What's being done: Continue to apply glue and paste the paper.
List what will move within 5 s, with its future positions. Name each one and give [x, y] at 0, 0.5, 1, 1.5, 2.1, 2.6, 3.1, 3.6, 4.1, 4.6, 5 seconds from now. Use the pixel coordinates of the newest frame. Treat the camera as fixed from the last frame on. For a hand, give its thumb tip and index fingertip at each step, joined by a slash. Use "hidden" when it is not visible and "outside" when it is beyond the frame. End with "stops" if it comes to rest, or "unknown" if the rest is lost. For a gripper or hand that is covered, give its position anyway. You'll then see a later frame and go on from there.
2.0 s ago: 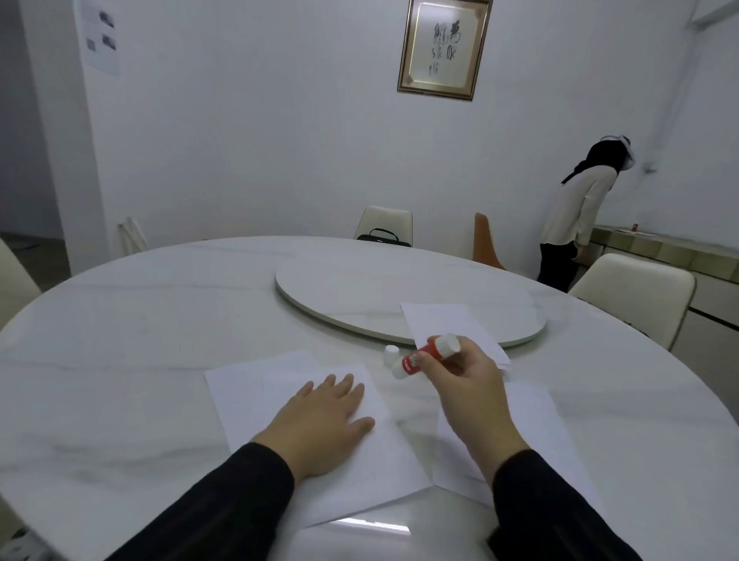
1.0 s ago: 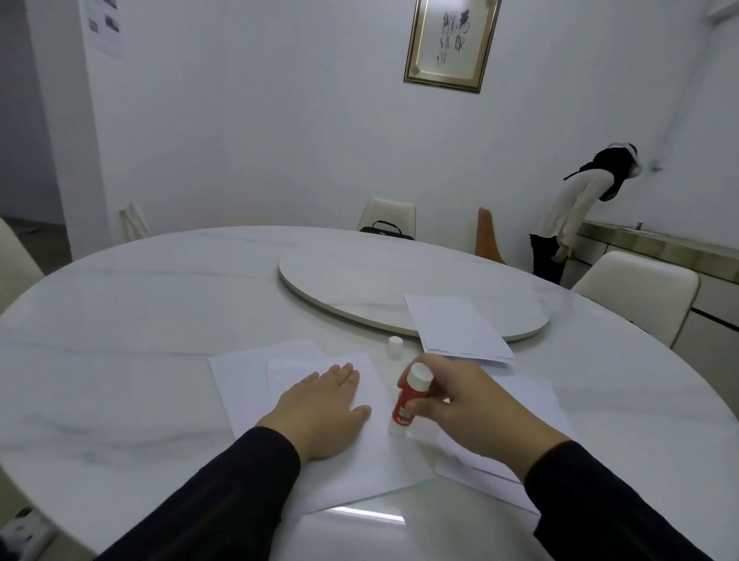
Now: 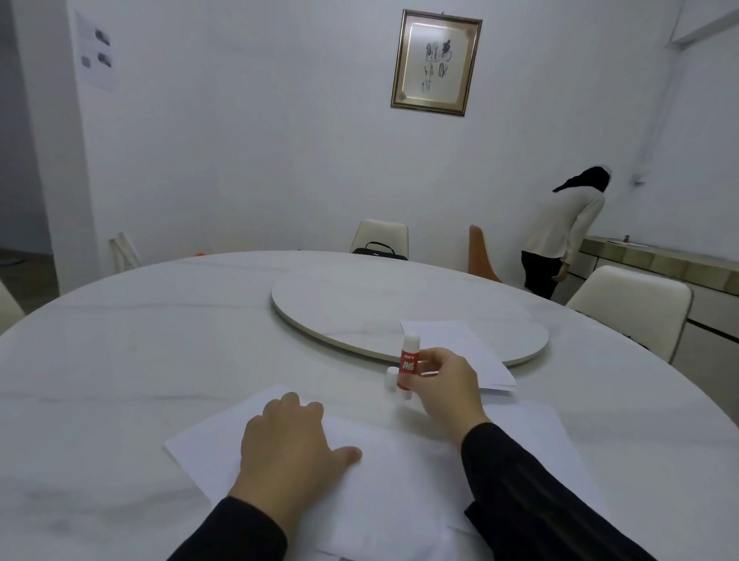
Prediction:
white paper sheet: [375, 480] [378, 515] [378, 515] [378, 515] [378, 515] [378, 515] [378, 515] [378, 515] hidden hidden hidden
white paper sheet: [525, 451] [525, 451] [570, 426] [618, 400] [378, 415] [368, 455] [366, 455] [372, 465] [368, 481] stops
left hand: [362, 436]/[325, 407] [362, 439]/[318, 419] [365, 452]/[331, 418] [395, 456]/[379, 414] [289, 419]/[278, 416] [270, 453]/[267, 458] [281, 451]/[274, 458] [280, 470]/[268, 475] [274, 498]/[264, 501] [276, 494]/[264, 494] [273, 505]/[264, 501]
right hand: [400, 372]/[409, 360] [484, 460]/[483, 409] unknown

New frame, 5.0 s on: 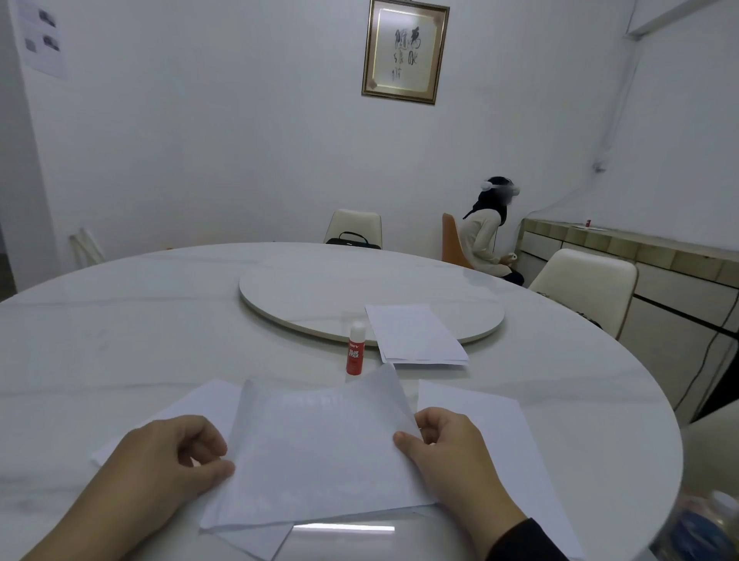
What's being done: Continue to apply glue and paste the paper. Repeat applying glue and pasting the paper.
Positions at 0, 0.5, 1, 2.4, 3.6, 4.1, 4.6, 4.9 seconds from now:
white paper sheet: [319, 449] [323, 458] [322, 461] [322, 461] [427, 313] [410, 326] [407, 335] [407, 335]
white paper sheet: [202, 414] [202, 414] [202, 414] [202, 414] [202, 414] [202, 414] [202, 414] [225, 442]
left hand: [232, 473]/[222, 470] [252, 436]/[262, 437] [309, 433]/[310, 388] [307, 446]/[279, 390] [280, 413]/[279, 380] [285, 418]/[284, 385] [293, 426]/[287, 384] [312, 449]/[320, 399]
right hand: [396, 429]/[399, 431] [390, 400]/[415, 359] [324, 447]/[341, 391] [345, 440]/[382, 396] [456, 331]/[464, 330] [433, 336]/[446, 345] [339, 363]/[375, 340] [349, 351]/[356, 355]

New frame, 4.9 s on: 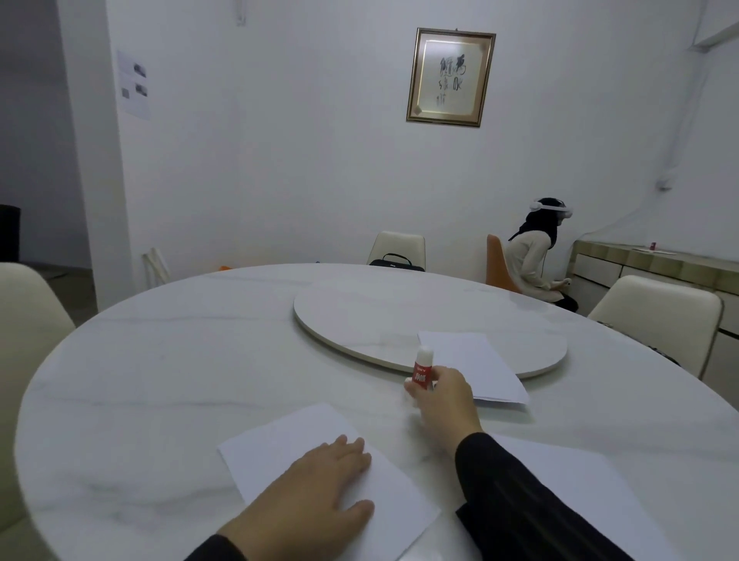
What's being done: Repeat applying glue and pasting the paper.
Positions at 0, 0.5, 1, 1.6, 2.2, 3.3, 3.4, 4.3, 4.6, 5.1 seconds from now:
red and white glue stick: [423, 374] [422, 375] [393, 392] [434, 485] [521, 485] [470, 491] [480, 517] [462, 431] [439, 440] outside
white paper sheet: [327, 486] [364, 501] [362, 497] [362, 497] [343, 494] [357, 502] [357, 502] [365, 517] [370, 520] [357, 527]
left hand: [379, 487]/[383, 432] [384, 446]/[370, 406] [372, 441]/[370, 405] [372, 443]/[369, 406] [363, 442]/[373, 422] [422, 504]/[414, 443] [421, 502]/[414, 442] [417, 485]/[412, 430] [405, 479]/[409, 433] [388, 522]/[401, 444]
right hand: [409, 382]/[416, 386] [407, 370]/[421, 376] [390, 383]/[390, 388] [429, 467]/[432, 477] [521, 473]/[512, 469] [462, 471]/[462, 482] [472, 492]/[472, 502] [453, 424]/[451, 424] [440, 436]/[433, 436] outside

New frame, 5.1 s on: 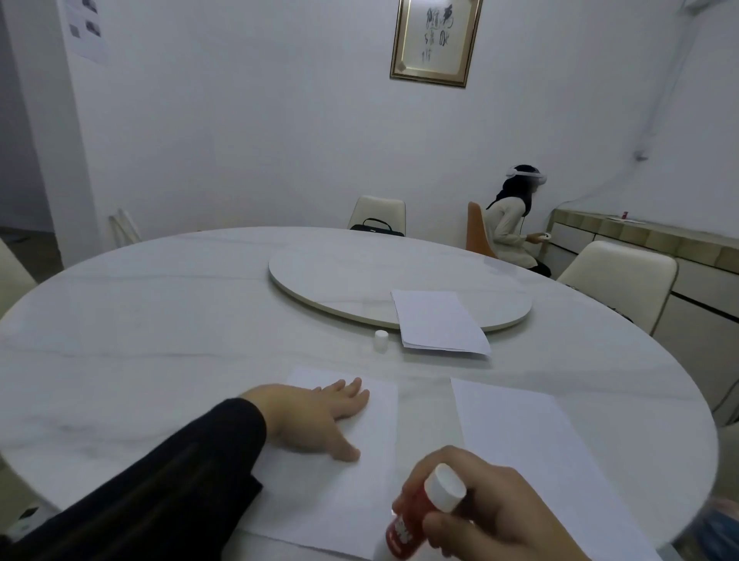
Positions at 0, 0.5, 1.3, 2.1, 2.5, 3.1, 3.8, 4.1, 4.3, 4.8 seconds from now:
red and white glue stick: [420, 515] [509, 409] [419, 434] [426, 311] [370, 339] [376, 344] stops
white paper sheet: [323, 457] [306, 468] [317, 448] stops
white paper sheet: [537, 451] [537, 451] [537, 451] [537, 451] [537, 451] [548, 467] [449, 389] [386, 402] [389, 423] [388, 437]
left hand: [352, 451]/[367, 387] [379, 470]/[388, 413] [379, 436]/[386, 393] [383, 428]/[387, 423] [391, 439]/[391, 406] [429, 452]/[417, 402] [387, 350]/[386, 329] [300, 372]/[298, 376] [297, 399]/[288, 409] [285, 414]/[279, 425]
right hand: [425, 514]/[410, 501] [512, 399]/[505, 396] [416, 431]/[414, 434] [418, 328]/[425, 304] [356, 361]/[373, 341] [510, 450]/[504, 403] [451, 358]/[434, 348] [454, 399]/[446, 391] [461, 409]/[460, 414] [456, 436]/[463, 443]

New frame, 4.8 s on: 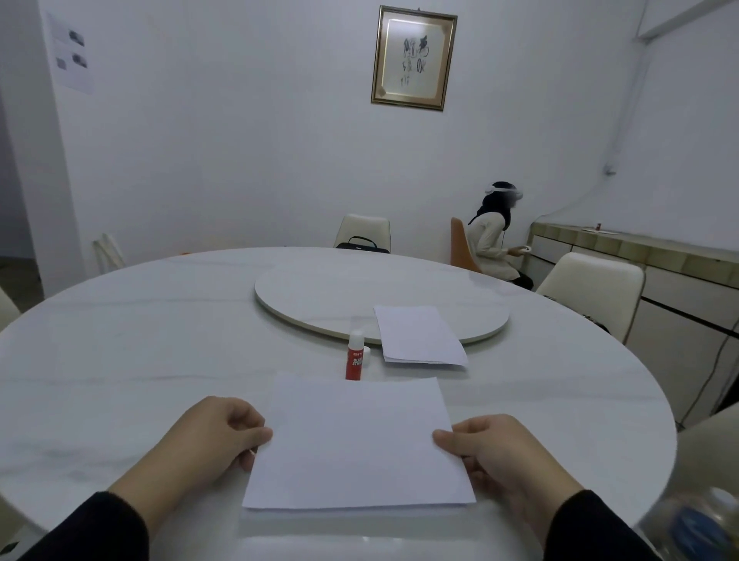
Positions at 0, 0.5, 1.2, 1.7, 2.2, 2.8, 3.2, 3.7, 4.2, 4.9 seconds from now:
white paper sheet: [418, 335] [418, 335] [418, 335] [418, 335] [418, 335] [418, 335] [418, 335] [418, 335] [418, 335] [479, 312]
white paper sheet: [358, 442] [357, 445] [356, 451] stops
left hand: [269, 430]/[264, 440] [272, 436]/[264, 445] [268, 445]/[261, 449] [268, 452]/[258, 459] [273, 452]/[282, 456] [347, 437]/[339, 391] [340, 446]/[330, 397] [344, 471]/[324, 401] [345, 446]/[330, 386] [290, 380]/[301, 369]
right hand: [431, 443]/[438, 450] [426, 443]/[440, 451] [429, 449]/[444, 459] [429, 452]/[443, 456] [425, 447]/[443, 447] [343, 449]/[366, 399] [350, 456]/[383, 403] [413, 471]/[415, 415] [423, 354]/[428, 361] [509, 332]/[512, 333]

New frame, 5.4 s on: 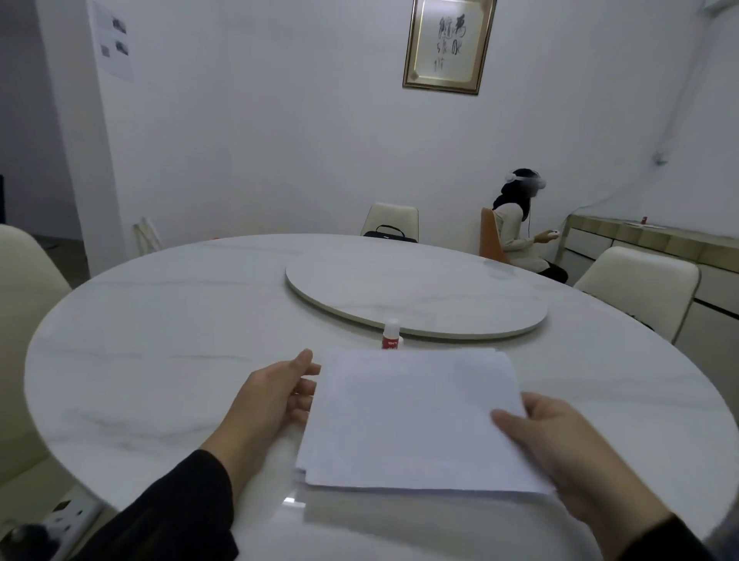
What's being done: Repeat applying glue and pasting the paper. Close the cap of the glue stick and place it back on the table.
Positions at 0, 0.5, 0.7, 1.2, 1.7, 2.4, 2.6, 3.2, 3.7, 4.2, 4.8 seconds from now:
red and white glue stick: [390, 339] [390, 339] [390, 339] [390, 339] [390, 339] [390, 339] [390, 339] [390, 339] [384, 322] [387, 318] [389, 326]
white paper sheet: [418, 419] [401, 426] [399, 427] [393, 431] [393, 437] [394, 435] [394, 437] [387, 431] stops
stack of white paper: [416, 425] [401, 430] [400, 431] [394, 435] [393, 441] [395, 440] [395, 441] [387, 435] stops
left hand: [310, 355]/[324, 377] [325, 389]/[321, 383] [321, 390]/[317, 400] [326, 403]/[317, 396] [324, 402]/[316, 386] [326, 407]/[323, 402] [326, 408]/[324, 405] [381, 343]/[359, 321] [383, 311]/[394, 314] [390, 307]/[398, 308] [392, 312]/[400, 314]
right hand: [494, 420]/[482, 418] [475, 411]/[470, 430] [476, 408]/[483, 436] [469, 408]/[479, 427] [463, 423]/[469, 395] [459, 428]/[459, 420] [460, 432]/[461, 423] [472, 318]/[471, 339] [401, 346]/[385, 357] [396, 351]/[400, 342] [405, 339]/[390, 346]

